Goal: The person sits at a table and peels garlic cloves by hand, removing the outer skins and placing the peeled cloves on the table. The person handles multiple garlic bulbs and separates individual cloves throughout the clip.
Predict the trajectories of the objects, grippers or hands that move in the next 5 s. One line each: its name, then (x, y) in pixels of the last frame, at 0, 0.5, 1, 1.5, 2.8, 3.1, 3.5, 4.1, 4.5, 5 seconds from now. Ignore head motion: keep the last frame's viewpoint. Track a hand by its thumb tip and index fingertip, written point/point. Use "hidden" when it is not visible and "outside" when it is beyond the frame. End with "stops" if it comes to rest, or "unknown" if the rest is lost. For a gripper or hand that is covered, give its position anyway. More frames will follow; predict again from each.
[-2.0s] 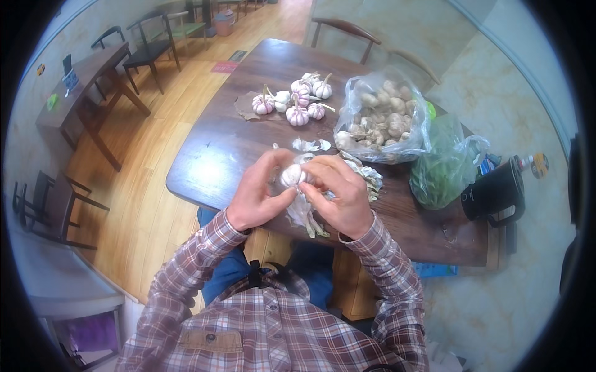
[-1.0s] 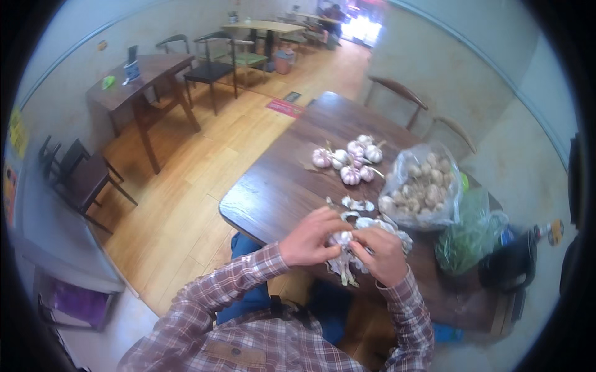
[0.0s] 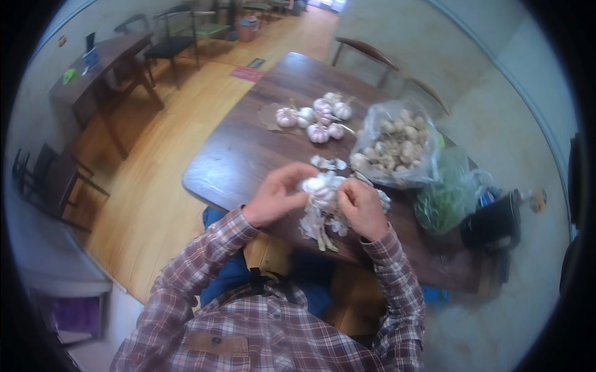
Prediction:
white garlic bulb: (317, 189) (333, 185) (331, 184) (300, 143) (295, 136) stops
purple-streaked garlic bulb: hidden hidden hidden hidden (312, 194) (298, 206) (300, 209) (303, 214) (308, 197) (303, 211)
left hand: (308, 200)/(318, 175) (322, 183)/(331, 177) (338, 198)/(340, 166) (301, 155)/(307, 136) (309, 190)/(313, 172) (298, 198)/(299, 184) (302, 200)/(305, 191) (304, 206)/(307, 201) (288, 187)/(288, 183) (296, 196)/(294, 189)
right hand: (341, 195)/(343, 192) (317, 199)/(335, 163) (329, 196)/(333, 187) (348, 182)/(355, 165) (329, 183)/(330, 174) (308, 194)/(307, 183) (313, 196)/(308, 192) (311, 196)/(308, 194) (329, 174)/(322, 178) (312, 202)/(317, 208)

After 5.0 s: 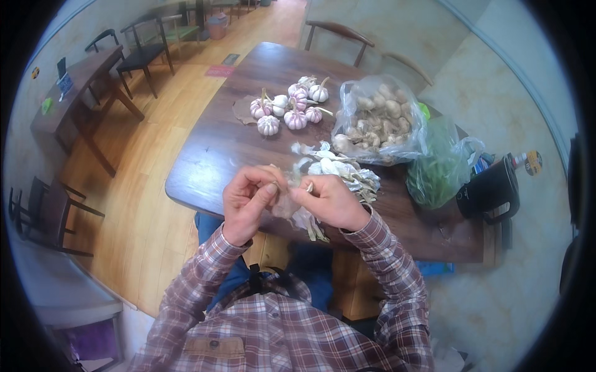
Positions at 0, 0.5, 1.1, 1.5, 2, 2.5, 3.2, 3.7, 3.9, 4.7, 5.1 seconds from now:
purple-streaked garlic bulb: (285, 202) (296, 192) (301, 169) (299, 170) (290, 183) (285, 185) (297, 172) (279, 163) (268, 169) (286, 181) (290, 163)
left hand: (275, 188)/(272, 181) (283, 174)/(295, 172) (275, 143)/(297, 143) (281, 148)/(293, 145) (294, 180)/(298, 168) (285, 170)/(282, 173) (286, 162)/(289, 161) (238, 153)/(245, 154) (242, 141)/(247, 141) (286, 148)/(289, 135) unknown
right hand: (294, 191)/(301, 196) (305, 191)/(306, 205) (315, 175)/(312, 191) (332, 171)/(336, 177) (294, 177)/(292, 171) (294, 166)/(297, 163) (315, 145)/(313, 152) (342, 135)/(337, 145) (338, 137)/(335, 127) (289, 164)/(287, 157) (301, 151)/(303, 148)

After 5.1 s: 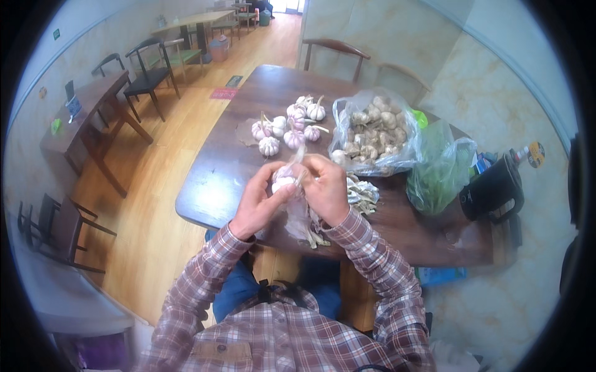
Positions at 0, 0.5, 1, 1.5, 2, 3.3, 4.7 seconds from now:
purple-streaked garlic bulb: (287, 180) (288, 197) (289, 210) (285, 207) (280, 205) (293, 181) (286, 213)
right hand: (297, 169)/(298, 165) (294, 183)/(306, 182) (295, 195)/(300, 196) (293, 181)/(296, 183) (287, 180)/(289, 176) (315, 157)/(312, 161) (318, 167)/(315, 176)

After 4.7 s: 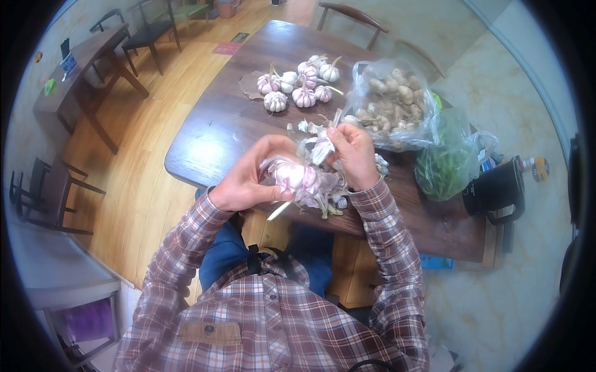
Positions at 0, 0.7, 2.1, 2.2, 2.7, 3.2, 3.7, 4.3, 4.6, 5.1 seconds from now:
purple-streaked garlic bulb: (291, 177) (299, 151) (288, 138) (290, 138) (248, 103) (268, 115) (291, 91) (296, 90) stops
garlic bulb with long stem: hidden hidden hidden hidden hidden hidden hidden (333, 136) (294, 169) (295, 169)
left hand: (292, 197)/(295, 145) (279, 145)/(283, 135) (292, 144)/(281, 122) (296, 149)/(280, 121) (244, 94)/(264, 105) (269, 129)/(267, 101) (294, 106)/(291, 82) (304, 135)/(310, 112) (288, 156)/(293, 139) (286, 156)/(292, 146)
right hand: (329, 130)/(324, 139) (292, 173)/(304, 129) (288, 158)/(293, 125) (290, 156)/(292, 130) (307, 143)/(309, 122) (281, 180)/(277, 152) (405, 122)/(408, 117) (349, 127)/(358, 116) (294, 149)/(294, 139) (296, 150)/(294, 141)

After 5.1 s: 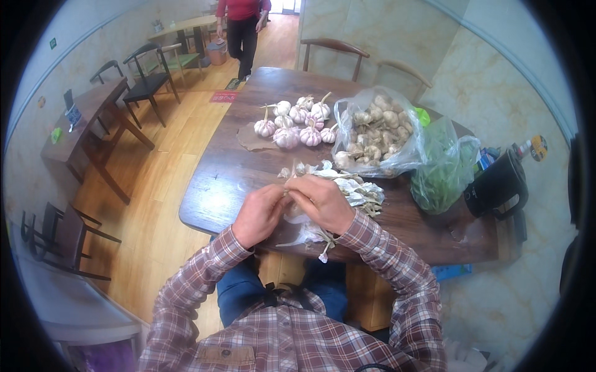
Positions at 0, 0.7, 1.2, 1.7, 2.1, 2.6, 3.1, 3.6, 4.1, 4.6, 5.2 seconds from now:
garlic bulb with long stem: (295, 210) (301, 189) (292, 190) (296, 199) (294, 200) (292, 201) (294, 201) (296, 189) (275, 176) (292, 199) (286, 187)
left hand: (286, 200)/(290, 190) (289, 203)/(292, 199) (257, 190)/(263, 188) (267, 186)/(271, 182) (282, 191)/(281, 186) (283, 186)/(285, 183) (288, 183)/(287, 176) (288, 188)/(290, 184) (248, 194)/(250, 190) (270, 183)/(274, 177) (288, 195)/(287, 171)
right hand: (293, 193)/(290, 185) (317, 160)/(314, 163) (333, 164)/(332, 156) (291, 202)/(286, 189) (290, 193)/(288, 185) (292, 182)/(291, 172) (294, 178)/(295, 175) (304, 161)/(305, 168) (337, 147)/(336, 154) (312, 169)/(308, 159) (296, 189)/(297, 183)

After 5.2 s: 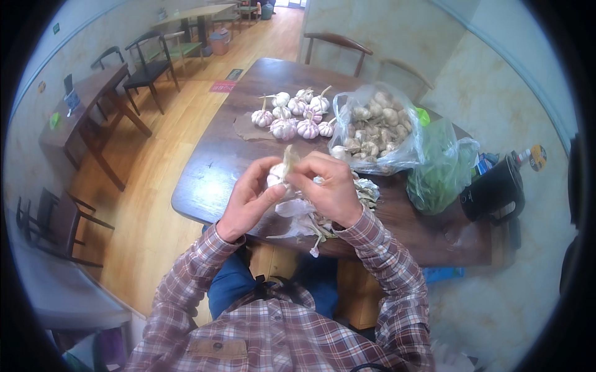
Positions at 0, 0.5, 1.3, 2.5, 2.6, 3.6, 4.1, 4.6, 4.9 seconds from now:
garlic bulb with long stem: (281, 178) (280, 196) (288, 207) (291, 181) (291, 183) (259, 141) stops
brownish garlic bulb: hidden hidden hidden hidden hidden hidden hidden (386, 132) (317, 162)
left hand: (282, 186)/(283, 161) (289, 206)/(292, 180) (284, 202)/(296, 190) (277, 175)/(290, 163) (277, 179)/(287, 165) (264, 152)/(263, 129) (262, 147)/(261, 129) (283, 188)/(279, 164) (279, 186)/(278, 164)
right hand: (291, 180)/(292, 175) (293, 195)/(299, 195) (309, 180)/(315, 196) (282, 192)/(293, 149) (285, 192)/(291, 159) (313, 175)/(316, 161) (379, 142)/(383, 132) (391, 123)/(393, 123) (336, 146)/(334, 145)

